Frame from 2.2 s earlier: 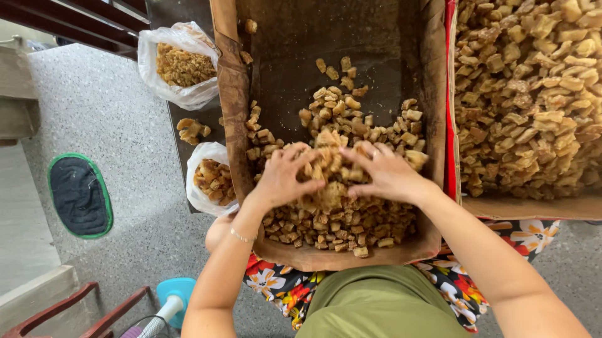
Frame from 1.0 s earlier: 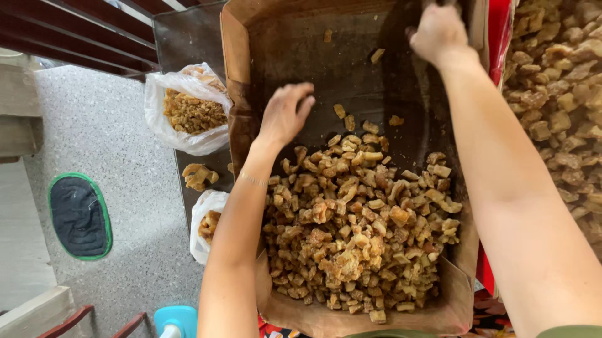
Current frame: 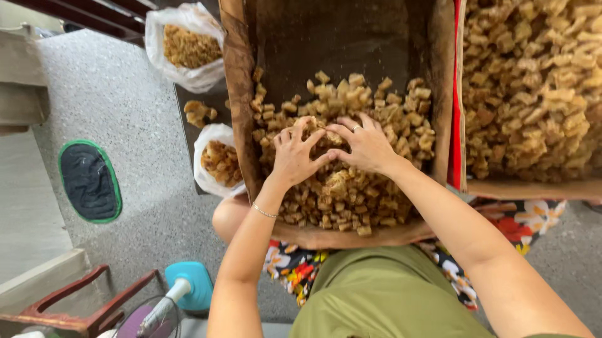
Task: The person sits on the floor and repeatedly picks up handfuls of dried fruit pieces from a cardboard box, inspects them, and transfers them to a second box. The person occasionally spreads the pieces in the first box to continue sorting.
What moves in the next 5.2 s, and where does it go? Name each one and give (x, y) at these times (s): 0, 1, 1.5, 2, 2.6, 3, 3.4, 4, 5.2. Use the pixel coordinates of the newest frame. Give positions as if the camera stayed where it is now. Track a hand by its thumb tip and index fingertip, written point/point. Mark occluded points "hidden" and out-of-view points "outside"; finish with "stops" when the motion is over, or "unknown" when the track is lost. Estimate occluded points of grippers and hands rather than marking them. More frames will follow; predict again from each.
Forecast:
handful of dried fruit pieces: hidden hidden hidden (333, 143) (351, 162) (354, 165) (352, 170) (395, 158) (354, 175)
left hand: (335, 158)/(323, 133) (342, 195)/(334, 162) (335, 200)/(330, 173) (343, 152)/(327, 133) (352, 176)/(347, 154) (340, 173)/(345, 155) (348, 178)/(349, 162) (344, 186)/(349, 168) (329, 167)/(341, 160)
right hand: (331, 155)/(330, 129) (375, 192)/(375, 150) (372, 179)/(380, 154) (386, 164)/(385, 154) (360, 165)/(354, 152) (374, 160)/(360, 149) (357, 168)/(354, 158) (404, 136)/(390, 146) (358, 172)/(348, 162)

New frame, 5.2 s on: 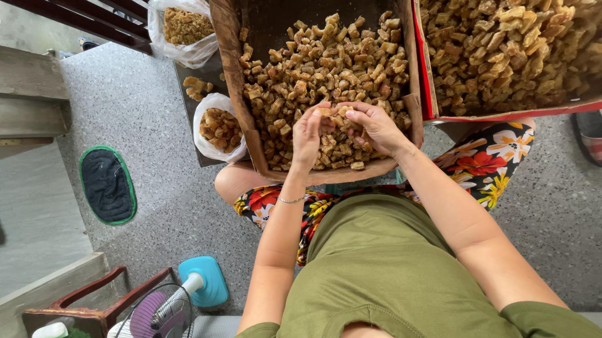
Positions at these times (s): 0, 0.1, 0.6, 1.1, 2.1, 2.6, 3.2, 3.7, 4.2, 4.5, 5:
handful of dried fruit pieces: (344, 117) (345, 117) (348, 115) (354, 118) (348, 120) (361, 123) (374, 124) (356, 122) (365, 118) (388, 106) (489, 41)
left hand: (319, 109)/(331, 103) (309, 109)/(325, 102) (333, 115)/(336, 110) (331, 118)/(341, 109) (327, 113)/(331, 109) (345, 127)/(347, 118) (336, 110)/(330, 98) (341, 117)/(337, 104) (342, 114)/(345, 97) (323, 109)/(325, 95) (334, 120)/(335, 108)
right hand: (347, 112)/(339, 106) (350, 113)/(339, 104) (353, 115)/(344, 96) (366, 103)/(346, 100) (353, 120)/(350, 105) (377, 102)/(360, 104) (375, 101)/(365, 99) (346, 115)/(340, 116) (377, 92)/(354, 90) (394, 78)/(383, 81) (553, 15)/(500, 10)

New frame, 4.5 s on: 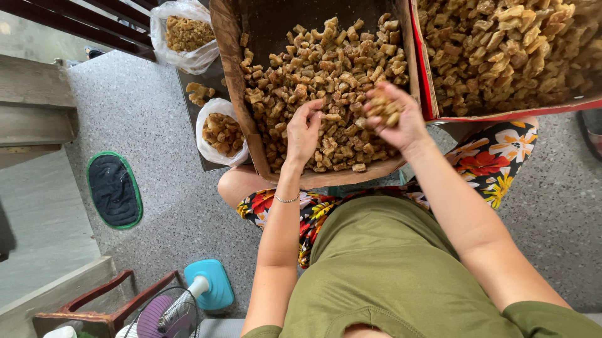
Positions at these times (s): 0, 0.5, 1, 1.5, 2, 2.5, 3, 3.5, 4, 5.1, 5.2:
handful of dried fruit pieces: (384, 109) (480, 42) (495, 47) (489, 50) hidden hidden hidden hidden hidden hidden hidden
dried fruit piece: hidden hidden hidden hidden (404, 82) (355, 102) (355, 113) (450, 57) hidden hidden hidden
left hand: (320, 113)/(321, 99) (331, 124)/(332, 112) (330, 123)/(328, 106) (334, 126)/(333, 109) (359, 106)/(360, 94) (356, 107)/(357, 97) (348, 112)/(356, 107) (312, 105)/(308, 93) (327, 113)/(329, 112) (354, 128)/(361, 114) (355, 121)/(359, 108)
right hand: (388, 81)/(378, 84) (542, 15)/(490, 11) (558, 37)/(515, 10) (526, 34)/(509, 13) (441, 63)/(406, 36) (364, 102)/(362, 109) (364, 104)/(361, 115) (452, 58)/(453, 70) (413, 77)/(409, 85) (398, 94)/(389, 91) (399, 94)/(388, 92)

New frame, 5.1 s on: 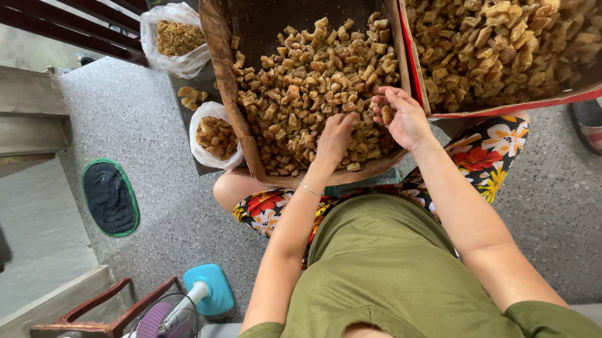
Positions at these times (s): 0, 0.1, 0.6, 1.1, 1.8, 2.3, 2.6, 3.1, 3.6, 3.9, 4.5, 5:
handful of dried fruit pieces: (387, 114) (387, 114) (438, 75) (404, 98) (341, 116) (344, 115) (351, 114) (347, 118) (357, 121) (340, 122) (340, 114) (340, 125)
left hand: (348, 127)/(355, 113) (349, 120)/(353, 107) (369, 113)/(377, 102) (336, 114)/(342, 103) (328, 121)/(326, 97) (334, 116)/(333, 102) (320, 113)/(332, 110) (320, 103)/(329, 93) (315, 119)/(313, 87) (321, 127)/(320, 85) (326, 116)/(328, 104) (324, 112)/(330, 114)
right hand: (391, 92)/(381, 89) (391, 92)/(380, 90) (448, 39)/(434, 54) (409, 66)/(394, 71) (342, 106)/(335, 103) (347, 102)/(344, 106) (352, 94)/(340, 98) (357, 91)/(338, 101) (360, 97)/(345, 105) (339, 113)/(334, 110) (345, 108)/(342, 104) (342, 115)/(336, 112)

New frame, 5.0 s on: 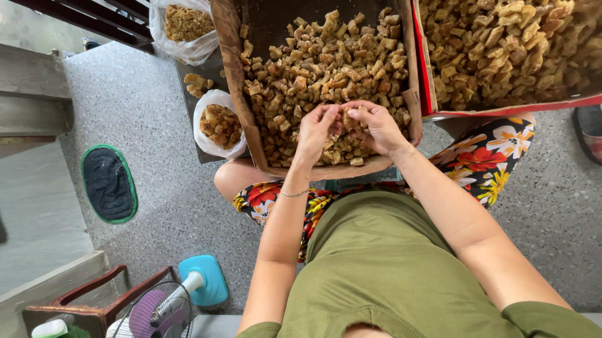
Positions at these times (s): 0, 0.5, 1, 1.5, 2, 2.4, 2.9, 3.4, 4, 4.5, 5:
handful of dried fruit pieces: (350, 120) (360, 113) (517, 34) hidden hidden hidden hidden hidden hidden hidden hidden
handful of dried fruit pieces: hidden hidden hidden hidden (344, 105) (353, 105) (347, 112) (348, 111) (357, 107) (343, 114) (344, 112)
left hand: (335, 106)/(341, 108) (331, 95)/(329, 78) (316, 96)/(315, 80) (329, 116)/(325, 95) (334, 117)/(337, 91) (335, 109)/(331, 96) (337, 106)/(335, 92) (327, 99)/(332, 93) (349, 121)/(347, 111) (334, 112)/(334, 101) (334, 111)/(334, 98)
right hand: (353, 111)/(347, 107) (375, 83)/(352, 88) (528, 5)/outside (391, 86)/(394, 66) (364, 78)/(344, 83) (368, 86)/(349, 80) (359, 92)/(343, 96) (358, 93)/(343, 88) (376, 78)/(360, 86) (349, 98)/(339, 102) (345, 108)/(337, 108)

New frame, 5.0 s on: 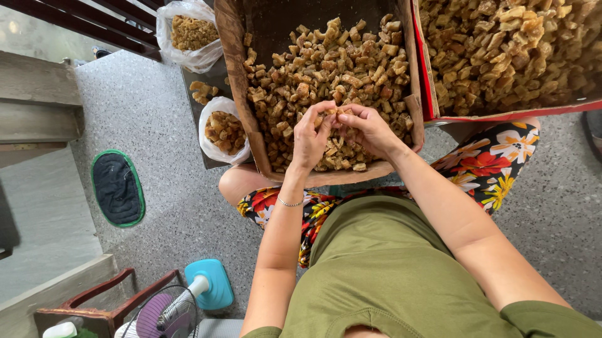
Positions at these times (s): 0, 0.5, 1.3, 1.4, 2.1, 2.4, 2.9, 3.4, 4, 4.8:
handful of dried fruit pieces: (342, 118) (350, 114) (347, 115) (350, 117) (500, 33) hidden hidden hidden hidden hidden
left hand: (333, 118)/(332, 105) (348, 121)/(348, 104) (334, 122)/(341, 96) (343, 126)/(352, 98) (313, 127)/(312, 110) (353, 117)/(347, 84) (331, 101)/(334, 98) (338, 125)/(340, 97) (349, 123)/(345, 111) (336, 121)/(340, 97)
right hand: (344, 114)/(336, 115) (364, 99)/(346, 98) (368, 90)/(343, 98) (367, 88)/(341, 98) (524, 8)/outside (480, 30)/(511, 7) (375, 101)/(371, 97) (371, 81)/(341, 89) (363, 94)/(336, 104) (373, 87)/(346, 93)

